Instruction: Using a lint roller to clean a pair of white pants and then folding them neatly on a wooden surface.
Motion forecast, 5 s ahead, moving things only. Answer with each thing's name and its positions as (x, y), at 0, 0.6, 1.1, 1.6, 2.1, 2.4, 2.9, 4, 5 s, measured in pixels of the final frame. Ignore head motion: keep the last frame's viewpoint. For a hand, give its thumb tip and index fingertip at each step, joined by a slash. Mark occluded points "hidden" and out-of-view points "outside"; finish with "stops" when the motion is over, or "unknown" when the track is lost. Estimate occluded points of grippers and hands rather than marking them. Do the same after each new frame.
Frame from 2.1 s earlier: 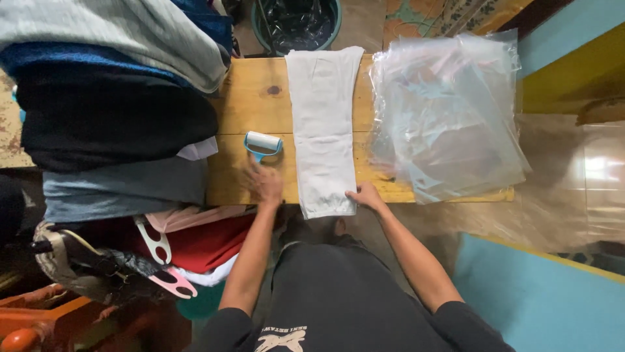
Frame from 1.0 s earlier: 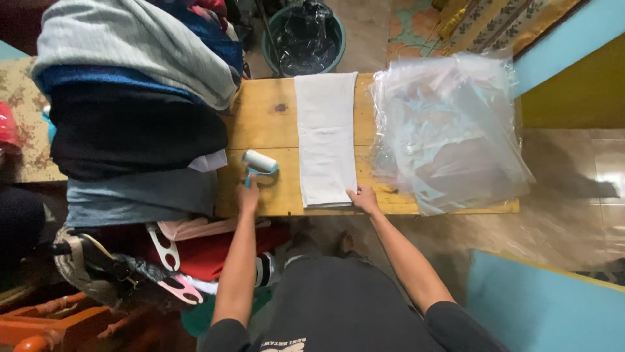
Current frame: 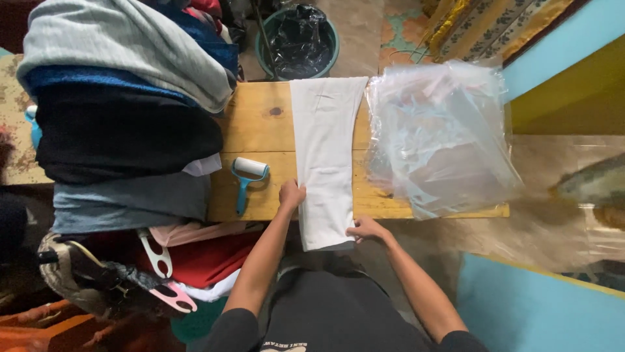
white pants: (325, 158) (316, 168) (318, 131) (319, 134) (323, 149) (325, 146) (321, 146) (321, 144) (321, 131)
left hand: (306, 185)/(299, 187) (295, 241)/(294, 235) (287, 177)/(289, 180) (316, 152)/(302, 148) (322, 170)/(313, 177) (312, 140)/(312, 140) (308, 118)/(305, 111) (295, 104)/(289, 103) (307, 174)/(293, 169)
right hand: (346, 231)/(352, 235) (327, 250)/(331, 247) (342, 136)/(335, 145) (337, 144)/(352, 142) (335, 175)/(348, 181) (342, 142)/(343, 138) (336, 117)/(337, 114) (333, 96)/(340, 90) (343, 182)/(349, 185)

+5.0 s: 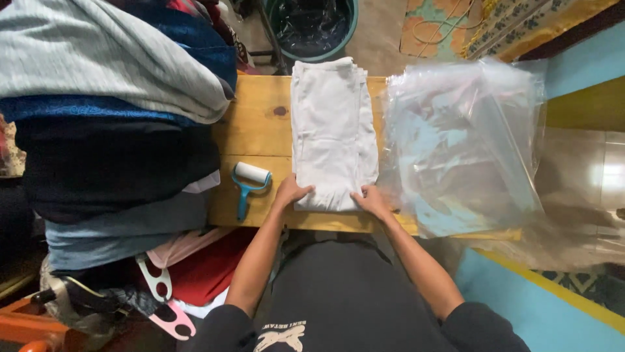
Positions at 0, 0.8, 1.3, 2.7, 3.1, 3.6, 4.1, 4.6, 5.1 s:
white pants: (332, 137) (334, 139) (330, 138) (330, 138) (329, 129) (328, 147) (332, 165) stops
blue-handled lint roller: (249, 181) (249, 181) (249, 181) (301, 189) (273, 159) (264, 159) (317, 139) (319, 107) (257, 118)
left hand: (314, 189)/(299, 180) (300, 201)/(293, 187) (324, 220)/(325, 197) (301, 188)/(294, 182) (262, 163)/(267, 170) (259, 165)/(262, 169) (316, 137)/(312, 138) (316, 108)/(312, 109) (257, 120)/(256, 126)
right hand: (352, 194)/(358, 195) (357, 208)/(365, 207) (335, 214)/(336, 194) (335, 186)/(344, 166) (322, 205)/(318, 174) (327, 205)/(328, 207) (335, 167)/(345, 141) (337, 165)/(345, 137) (335, 161)/(345, 134)

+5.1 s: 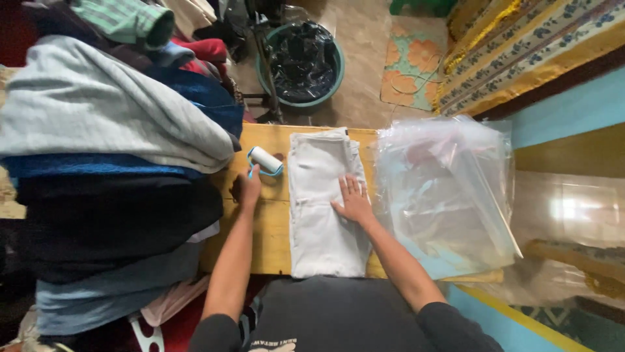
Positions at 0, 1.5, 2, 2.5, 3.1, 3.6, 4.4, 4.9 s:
white pants: (327, 203) (328, 197) (311, 133) (354, 47) (340, 65) (334, 105) (320, 176) (320, 177)
blue-handled lint roller: (262, 166) (245, 201) (245, 201) (245, 201) (245, 201) (245, 201) (245, 201) (241, 205)
left hand: (257, 165)/(254, 170) (258, 217)/(259, 212) (271, 177)/(269, 162) (308, 63)/(312, 39) (295, 32)/(300, 29) (291, 108)/(296, 110) (297, 245)/(295, 240) (248, 217)/(227, 205)
right hand: (331, 203)/(340, 177) (294, 263)/(292, 259) (308, 91)/(310, 83) outside (386, 20)/(388, 14) (381, 117)/(386, 114) (346, 250)/(348, 243) (329, 231)/(338, 209)

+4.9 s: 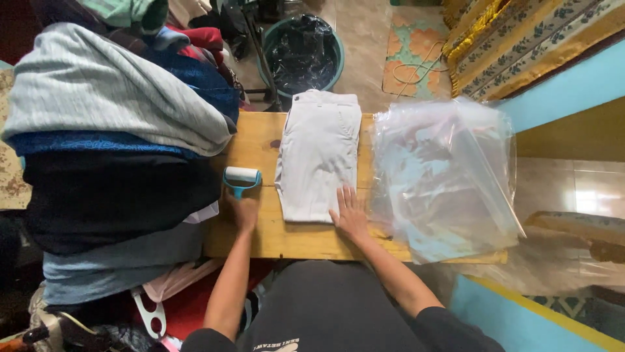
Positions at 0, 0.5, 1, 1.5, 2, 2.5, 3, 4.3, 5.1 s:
white pants: (318, 158) (318, 158) (318, 158) (324, 181) (322, 186) (322, 186) (322, 186) (328, 196) (337, 51)
blue-handled lint roller: (241, 181) (318, 203) (297, 169) (306, 209) (306, 174) (328, 127) (257, 135) (238, 165) (238, 165)
left hand: (250, 199)/(229, 187) (311, 201)/(307, 203) (299, 184)/(288, 172) (301, 225)/(295, 216) (304, 179)/(297, 181) (326, 126)/(312, 132) (253, 141)/(248, 150) (305, 176)/(301, 174) (299, 90)/(294, 72)
right hand: (329, 209)/(337, 188) (332, 208)/(346, 188) (335, 193)/(342, 176) (340, 225)/(347, 218) (332, 192)/(348, 155) (334, 188)/(345, 152) (332, 187)/(344, 151) (343, 178)/(351, 180) (354, 96)/(371, 57)

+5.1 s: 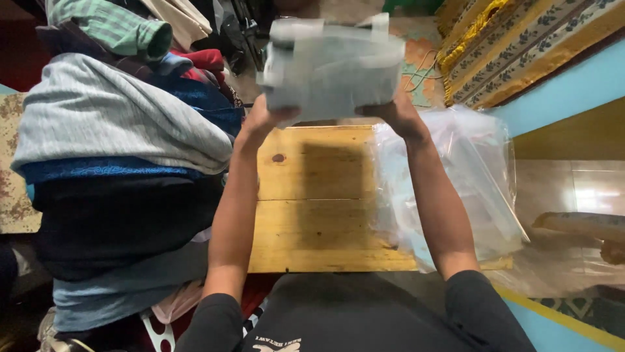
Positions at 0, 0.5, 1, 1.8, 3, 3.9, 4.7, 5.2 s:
white pants: (332, 73) (316, 183) (318, 199) (317, 191) (317, 171) (314, 169) (314, 169) (326, 195)
blue-handled lint roller: (239, 182) (239, 182) (239, 182) (239, 182) (239, 182) (239, 182) (294, 194) (305, 184)
left hand: (298, 112)/(292, 94) (299, 222)/(306, 222) (304, 233)/(308, 222) (306, 219)/(302, 202) (292, 159)/(285, 157) (265, 195)/(243, 181) (287, 197)/(278, 193) (294, 186)/(285, 183)
right hand: (351, 114)/(365, 77) (357, 226)/(342, 215) (353, 212)/(347, 213) (342, 221)/(339, 214) (336, 152)/(343, 152) (321, 202)/(321, 179) (333, 203)/(325, 181) (348, 196)/(348, 188)

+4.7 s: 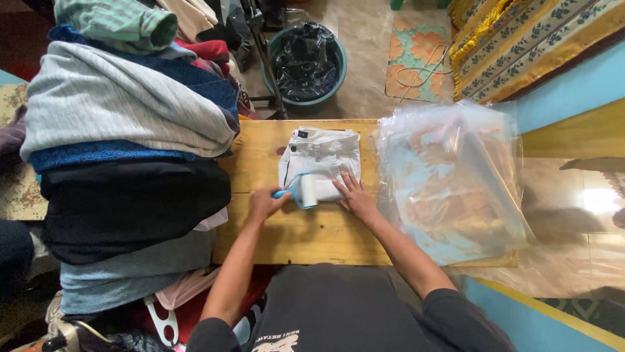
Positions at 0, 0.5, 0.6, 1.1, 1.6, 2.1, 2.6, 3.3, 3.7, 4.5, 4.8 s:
white pants: (320, 165) (332, 194) (334, 194) (334, 194) (334, 194) (327, 180) (327, 178) (314, 100) (331, 138) (328, 177) (328, 181)
blue-handled lint roller: (300, 192) (311, 182) (324, 179) (280, 176) (318, 186) (252, 184) stops
left hand: (293, 194)/(284, 190) (300, 183)/(292, 180) (314, 179)/(304, 175) (272, 179)/(263, 177) (309, 187)/(301, 185) (247, 195)/(246, 202) (283, 212)/(274, 199) (314, 155)/(310, 125) (299, 166)/(314, 155) (260, 198)/(243, 184) (251, 198)/(243, 190)
right hand: (338, 201)/(331, 179) (354, 195)/(354, 187) (346, 181)/(350, 163) (346, 177)/(352, 157) (342, 204)/(347, 184) (325, 217)/(327, 186) (327, 228)/(298, 196) (336, 105)/(364, 77) (336, 179)/(338, 172) (352, 194)/(358, 201) (341, 167)/(342, 151)

